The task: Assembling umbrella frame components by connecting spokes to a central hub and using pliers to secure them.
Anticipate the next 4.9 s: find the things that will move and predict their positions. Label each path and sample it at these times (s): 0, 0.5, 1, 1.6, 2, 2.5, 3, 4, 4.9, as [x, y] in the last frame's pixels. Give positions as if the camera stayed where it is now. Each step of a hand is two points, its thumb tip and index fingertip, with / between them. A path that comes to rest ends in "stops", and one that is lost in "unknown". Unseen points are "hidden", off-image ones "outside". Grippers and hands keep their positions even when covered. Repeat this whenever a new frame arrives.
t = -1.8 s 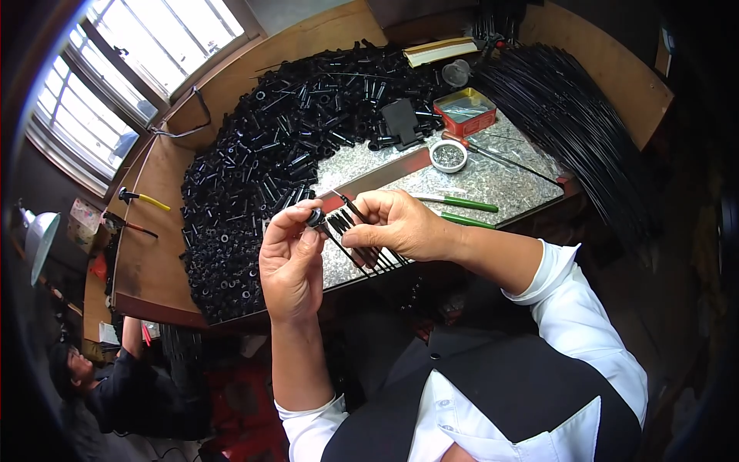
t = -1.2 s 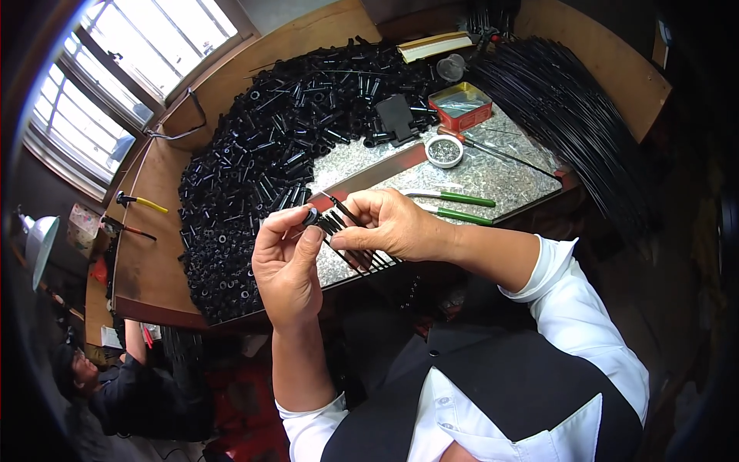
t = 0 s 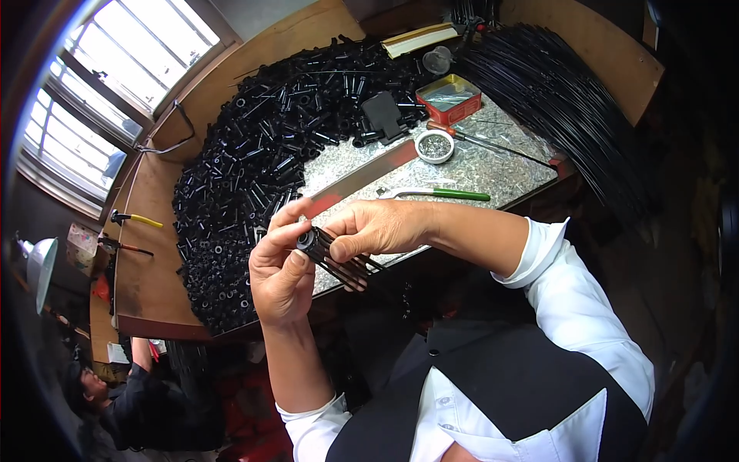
black plastic umbrella hub: [309, 241] [295, 234] [308, 264] [306, 273] [305, 277] [323, 276] [301, 292] [346, 289] [344, 290]
bundle of black umbrella spokes: [344, 266] [331, 253] [328, 267] hidden hidden hidden hidden hidden hidden
green-handled pliers: [434, 195] [434, 195] [434, 195] [434, 195] [434, 195] [434, 195] [423, 200] [401, 223] [410, 247]
left hand: [300, 254]/[298, 219] [312, 246]/[280, 214] [317, 271]/[309, 249] [322, 260]/[307, 258] [324, 262]/[312, 261] [330, 270]/[318, 269] [314, 277]/[314, 280] [387, 281]/[347, 264] [384, 273]/[353, 268]
right hand: [328, 254]/[334, 268] [319, 266]/[342, 249] [333, 282]/[346, 269] [336, 282]/[336, 276] [338, 286]/[331, 274] [397, 251]/[390, 237] [432, 217]/[442, 204] [423, 218]/[415, 196] [435, 237]/[436, 227]

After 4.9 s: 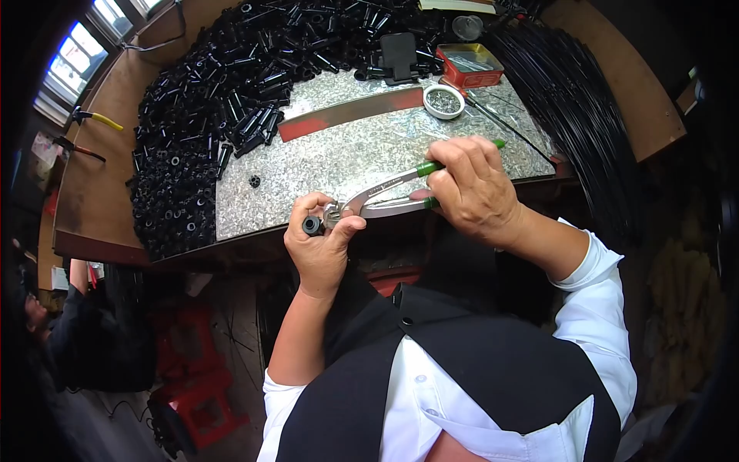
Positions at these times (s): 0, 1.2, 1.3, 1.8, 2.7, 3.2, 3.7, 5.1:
black plastic umbrella hub: [313, 225] [309, 235] [308, 232] [316, 235] [317, 231] [318, 239] [319, 233] [330, 234]
green-handled pliers: [404, 192] [389, 248] [387, 229] [393, 227] [396, 214] [429, 87] [419, 94] [370, 209]
left hand: [365, 215]/[329, 202] [364, 270]/[340, 230] [359, 266]/[338, 224] [376, 260]/[344, 221] [374, 245]/[340, 206] [379, 253]/[334, 203] [381, 245]/[331, 196] [389, 242]/[327, 193]
right hand: [433, 189]/[439, 177] [427, 275]/[424, 238] [426, 248]/[424, 209] [435, 242]/[409, 207] [422, 212]/[426, 202] [446, 99]/[450, 91] [443, 101]/[444, 94] [353, 232]/[357, 220]

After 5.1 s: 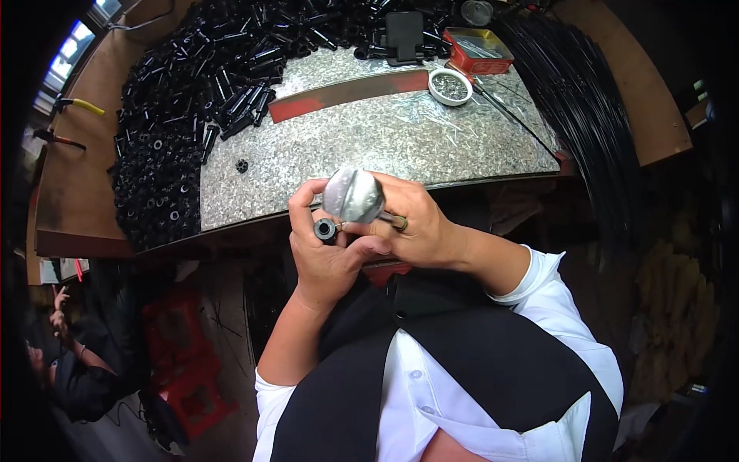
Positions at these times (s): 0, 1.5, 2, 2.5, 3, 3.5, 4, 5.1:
black plastic umbrella hub: [324, 230] [261, 255] [282, 250] [284, 245] [289, 251] [179, 269] hidden hidden
green-handled pliers: [372, 206] [353, 237] [366, 226] [368, 230] [376, 243] [402, 174] [443, 139] [443, 139]
left hand: [391, 241]/[322, 183] [306, 267]/[259, 210] [347, 252]/[288, 213] [346, 246]/[287, 211] [346, 242]/[304, 219] [140, 308]/[168, 223] unknown
right hand: [351, 229]/[355, 215] [397, 248]/[351, 204] [401, 218]/[356, 193] [407, 230]/[359, 199] [413, 241]/[364, 213] [423, 200]/[407, 147] [543, 121]/[543, 115] [571, 102]/[581, 104]

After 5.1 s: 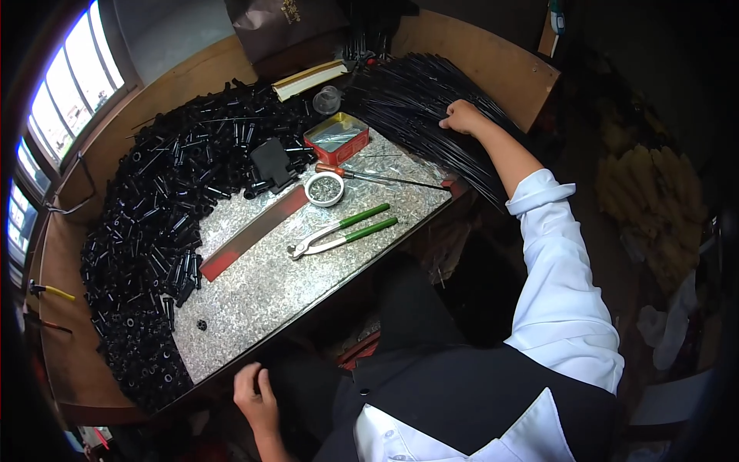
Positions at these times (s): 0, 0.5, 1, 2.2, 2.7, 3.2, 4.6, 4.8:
bundle of black umbrella spokes: hidden [451, 94] [467, 75] [208, 237] [186, 272] [234, 277] [269, 281] [272, 277]
left hand: [261, 373]/[258, 367] [203, 328]/[200, 318] [173, 324]/[164, 310] [245, 256]/[164, 245] [231, 258]/[163, 245] [171, 238]/[169, 232] [319, 322]/[293, 278] [323, 316]/[287, 269]
right hand: [440, 126]/[450, 121] [447, 101]/[463, 103] [469, 79]/[473, 78] [213, 205]/[233, 223] [204, 279]/[224, 267] [308, 322]/[314, 319] [506, 153]/[488, 209] [454, 102]/[440, 164]

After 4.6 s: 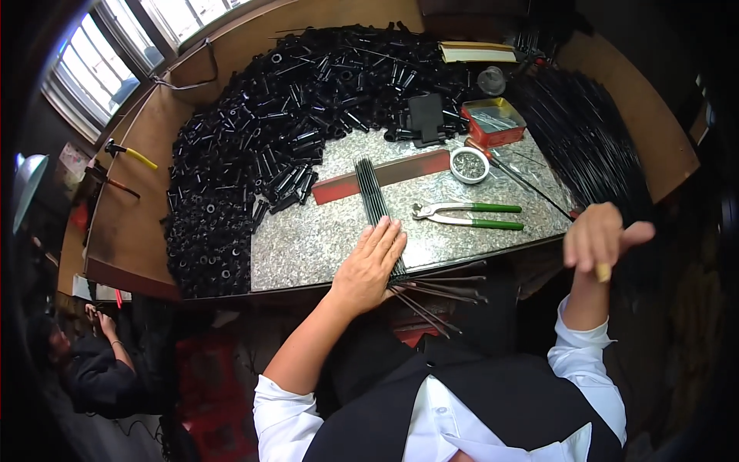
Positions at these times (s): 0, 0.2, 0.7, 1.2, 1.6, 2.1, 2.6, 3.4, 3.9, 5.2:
bundle of black umbrella spokes: [380, 225] [385, 223] [390, 217] [387, 216] [390, 214] [387, 222] [383, 220] [384, 219] [384, 218] hidden
left hand: [408, 285]/[405, 234] [415, 281]/[404, 222] [420, 278]/[407, 216] [424, 283]/[404, 216] [423, 285]/[402, 219] [411, 283]/[406, 229] [408, 288]/[394, 225] unknown
right hand: [650, 224]/[614, 265] [627, 150]/[593, 200] [523, 124]/[521, 116] [514, 119]/[511, 114] [516, 98]/[511, 89] [411, 154]/[396, 148] [404, 156]/[398, 154] [399, 156]/[395, 154] [399, 156]/[387, 150] [404, 153]/[401, 150]

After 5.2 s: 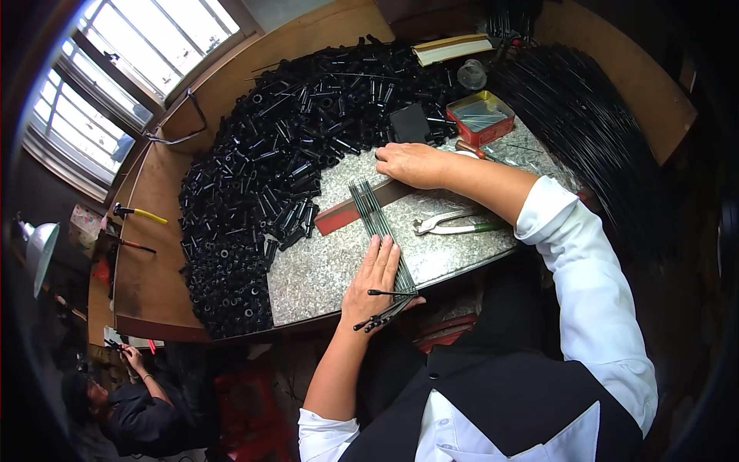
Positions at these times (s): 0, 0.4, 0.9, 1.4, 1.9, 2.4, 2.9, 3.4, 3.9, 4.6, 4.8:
right hand: [392, 172]/[389, 169] [385, 175]/[385, 173] [383, 178]/[385, 176] [387, 159]/[378, 156] [499, 115]/[494, 110] [488, 101]/[480, 97] [401, 170]/[398, 169] [400, 168]/[392, 166] [391, 171]/[389, 170] [378, 172]/[367, 171] [413, 130]/[396, 126]

